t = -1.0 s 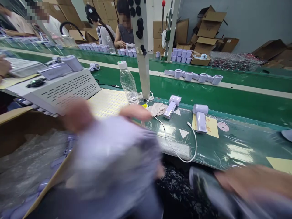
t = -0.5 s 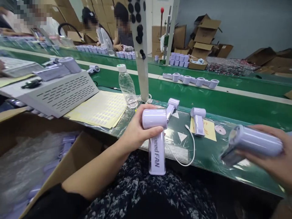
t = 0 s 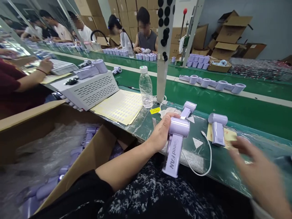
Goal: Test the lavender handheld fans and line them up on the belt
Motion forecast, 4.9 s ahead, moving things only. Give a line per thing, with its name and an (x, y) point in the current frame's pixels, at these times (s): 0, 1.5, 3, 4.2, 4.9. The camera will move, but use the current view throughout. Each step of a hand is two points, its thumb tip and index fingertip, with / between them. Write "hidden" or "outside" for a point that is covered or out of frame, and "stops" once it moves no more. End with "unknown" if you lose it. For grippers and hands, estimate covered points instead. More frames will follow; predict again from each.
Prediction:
lavender handheld fan: (175, 144) hidden outside stops
lavender handheld fan: (188, 110) (187, 109) (167, 131) (166, 134) (163, 132)
lavender handheld fan: (218, 127) (218, 127) (183, 134) (181, 135) (182, 129)
left hand: (171, 116)/(179, 119) (186, 126)/(189, 118) (164, 119)/(174, 131) (164, 120)/(172, 133) (158, 123)/(170, 132)

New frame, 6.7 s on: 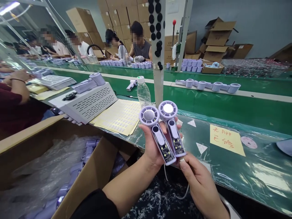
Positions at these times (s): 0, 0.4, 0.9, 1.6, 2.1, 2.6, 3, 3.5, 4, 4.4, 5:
lavender handheld fan: (156, 133) (162, 139) (167, 134) (185, 141) (183, 141) (182, 141) (184, 142) (181, 139) (181, 140) (182, 141) (183, 143)
lavender handheld fan: (172, 127) (176, 128) (206, 144) (209, 149) (213, 152) (209, 154) (210, 153) (213, 152) (211, 153) (213, 154) (213, 155)
white charging cable: (179, 198) (179, 193) (205, 179) stops
left hand: (142, 121)/(164, 133) (146, 138)/(171, 142) (172, 139)/(174, 130) (194, 156)/(191, 143) (191, 149)/(188, 138) (190, 148)/(187, 141) (190, 150)/(187, 144) (189, 154)/(186, 139) (189, 153)/(185, 140) (192, 154)/(187, 142) (191, 156)/(188, 142)
right hand: (181, 161)/(178, 173) (182, 157)/(180, 173) (194, 156)/(190, 144) (206, 155)/(200, 147) (210, 158)/(201, 152) (206, 156)/(198, 150) (208, 157)/(201, 153) (210, 154)/(202, 154) (208, 154)/(202, 153) (211, 157)/(203, 153) (211, 158)/(203, 155)

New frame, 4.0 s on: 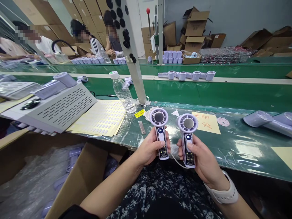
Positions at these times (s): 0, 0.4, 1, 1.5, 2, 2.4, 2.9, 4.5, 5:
lavender handheld fan: (161, 132) (162, 133) (162, 134) (161, 134) (160, 131) (162, 135) (171, 137) (174, 154) (166, 149)
lavender handheld fan: (188, 139) (189, 139) (189, 140) (190, 140) (191, 139) (192, 141) (195, 145) (207, 158) (214, 150)
left hand: (167, 142)/(166, 131) (169, 143)/(167, 133) (169, 145)/(168, 133) (167, 137)/(165, 133) (165, 136)/(166, 132) (167, 139)/(167, 135) (166, 132)/(166, 133) (175, 152)/(180, 145) unknown
right hand: (185, 140)/(181, 140) (187, 142)/(181, 140) (187, 143)/(181, 142) (187, 142)/(181, 142) (190, 141)/(182, 141) (189, 142)/(182, 141) (201, 142)/(190, 140) (191, 167)/(199, 139) unknown

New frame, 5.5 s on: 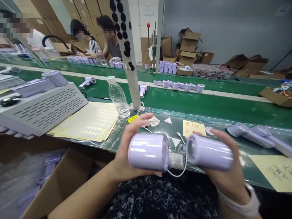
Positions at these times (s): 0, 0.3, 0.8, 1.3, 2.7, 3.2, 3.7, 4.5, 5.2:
lavender handheld fan: (148, 152) (168, 168) (162, 152) (157, 149) hidden hidden hidden hidden hidden
lavender handheld fan: (208, 152) (197, 160) (195, 162) (173, 155) hidden hidden hidden hidden hidden
lavender handheld fan: hidden hidden hidden hidden hidden hidden hidden (129, 125) (123, 133)
lavender handheld fan: (143, 91) (143, 91) (143, 91) (143, 91) (143, 91) (129, 86) (87, 78) (142, 119) (139, 122)
white charging cable: (175, 175) (175, 175) (175, 175) (175, 175) (175, 175) (175, 175) (175, 175) (156, 191) (141, 199)
left hand: (164, 180)/(148, 127) (164, 173)/(172, 176) (157, 141)/(165, 132) (146, 131)/(172, 130) unknown
right hand: (194, 163)/(214, 133) (191, 162)/(197, 145) (197, 141)/(187, 137) (171, 154)/(186, 127) unknown

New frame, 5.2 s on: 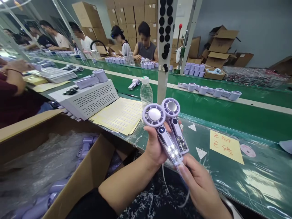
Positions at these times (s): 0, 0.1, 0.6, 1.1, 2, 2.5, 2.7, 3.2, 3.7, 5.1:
lavender handheld fan: (161, 132) (161, 132) (160, 137) (175, 142) (164, 134) (172, 138) (171, 136) (178, 139) (173, 134) (190, 150)
lavender handheld fan: (175, 124) (174, 124) (174, 124) (183, 120) (202, 147) (204, 152) (205, 152) (207, 155) (207, 155) (230, 165)
white charging cable: (180, 206) (183, 202) (177, 198) (182, 146) stops
left hand: (148, 126)/(171, 133) (144, 123)/(168, 132) (144, 134)/(167, 138) (173, 150)/(171, 132) (168, 132)/(170, 134) (178, 150)/(177, 136) (177, 150)/(177, 136) (185, 153)/(182, 140) (179, 144)/(176, 136) (190, 156)/(184, 140)
right hand: (176, 162)/(174, 172) (177, 164)/(174, 173) (179, 154)/(179, 173) (186, 144)/(181, 128) (194, 153)/(187, 145) (195, 159)/(189, 146) (197, 161)/(190, 147) (200, 161)/(193, 147) (200, 157)/(192, 152) (225, 155)/(208, 150)

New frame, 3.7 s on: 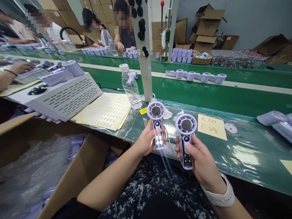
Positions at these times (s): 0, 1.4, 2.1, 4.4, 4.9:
lavender handheld fan: (157, 124) (174, 136) (176, 139) (150, 132) (127, 152)
lavender handheld fan: (186, 139) (203, 145) (198, 145) hidden (261, 123)
left hand: (164, 133)/(162, 125) (173, 142)/(169, 128) (177, 141)/(176, 128) (152, 114)/(143, 102) (127, 143)/(133, 133)
right hand: (184, 142)/(177, 138) (207, 136)/(192, 134) (202, 136)/(191, 138) unknown

